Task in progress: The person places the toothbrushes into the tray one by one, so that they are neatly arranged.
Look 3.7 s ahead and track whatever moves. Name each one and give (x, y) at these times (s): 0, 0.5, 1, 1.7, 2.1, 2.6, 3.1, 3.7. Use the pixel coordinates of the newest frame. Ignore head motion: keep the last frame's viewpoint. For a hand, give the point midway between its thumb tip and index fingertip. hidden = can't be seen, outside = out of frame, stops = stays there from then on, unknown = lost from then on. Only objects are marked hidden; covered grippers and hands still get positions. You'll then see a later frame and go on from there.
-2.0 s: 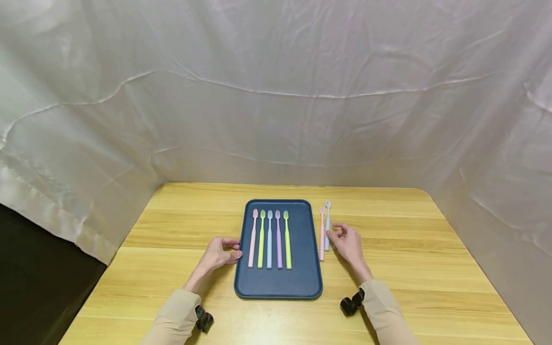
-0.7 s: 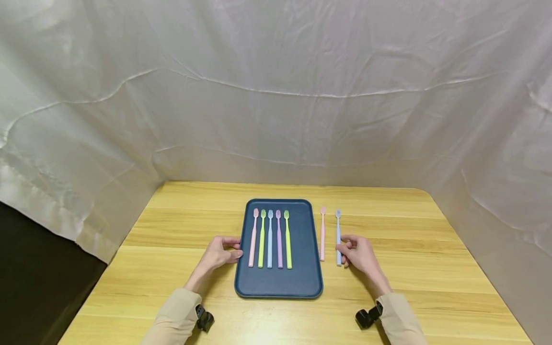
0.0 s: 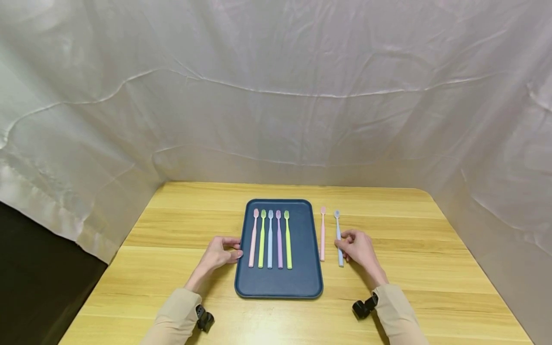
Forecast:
light blue toothbrush: (339, 239) (339, 240) (341, 240) (341, 237) (338, 237) (328, 237) (320, 238) (308, 239)
right hand: (340, 238) (341, 241) (342, 241) (341, 237) (338, 238) (329, 239) (320, 241) (309, 241)

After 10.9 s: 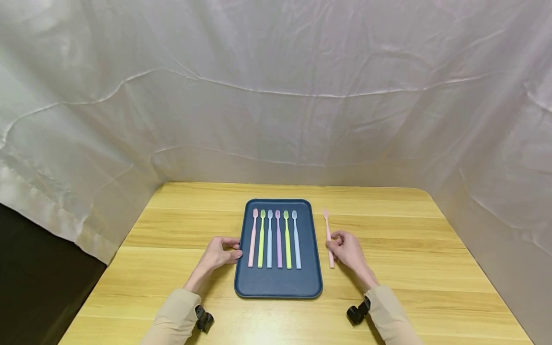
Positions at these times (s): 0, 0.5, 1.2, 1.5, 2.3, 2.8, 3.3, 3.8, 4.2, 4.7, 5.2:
pale pink toothbrush: (329, 239) (331, 240) (331, 240) (330, 240) (322, 239) (314, 238) (310, 237) (308, 237) (307, 238) stops
right hand: (330, 240) (333, 244) (334, 245) (331, 244) (322, 243) (315, 241) (312, 240) (309, 241) stops

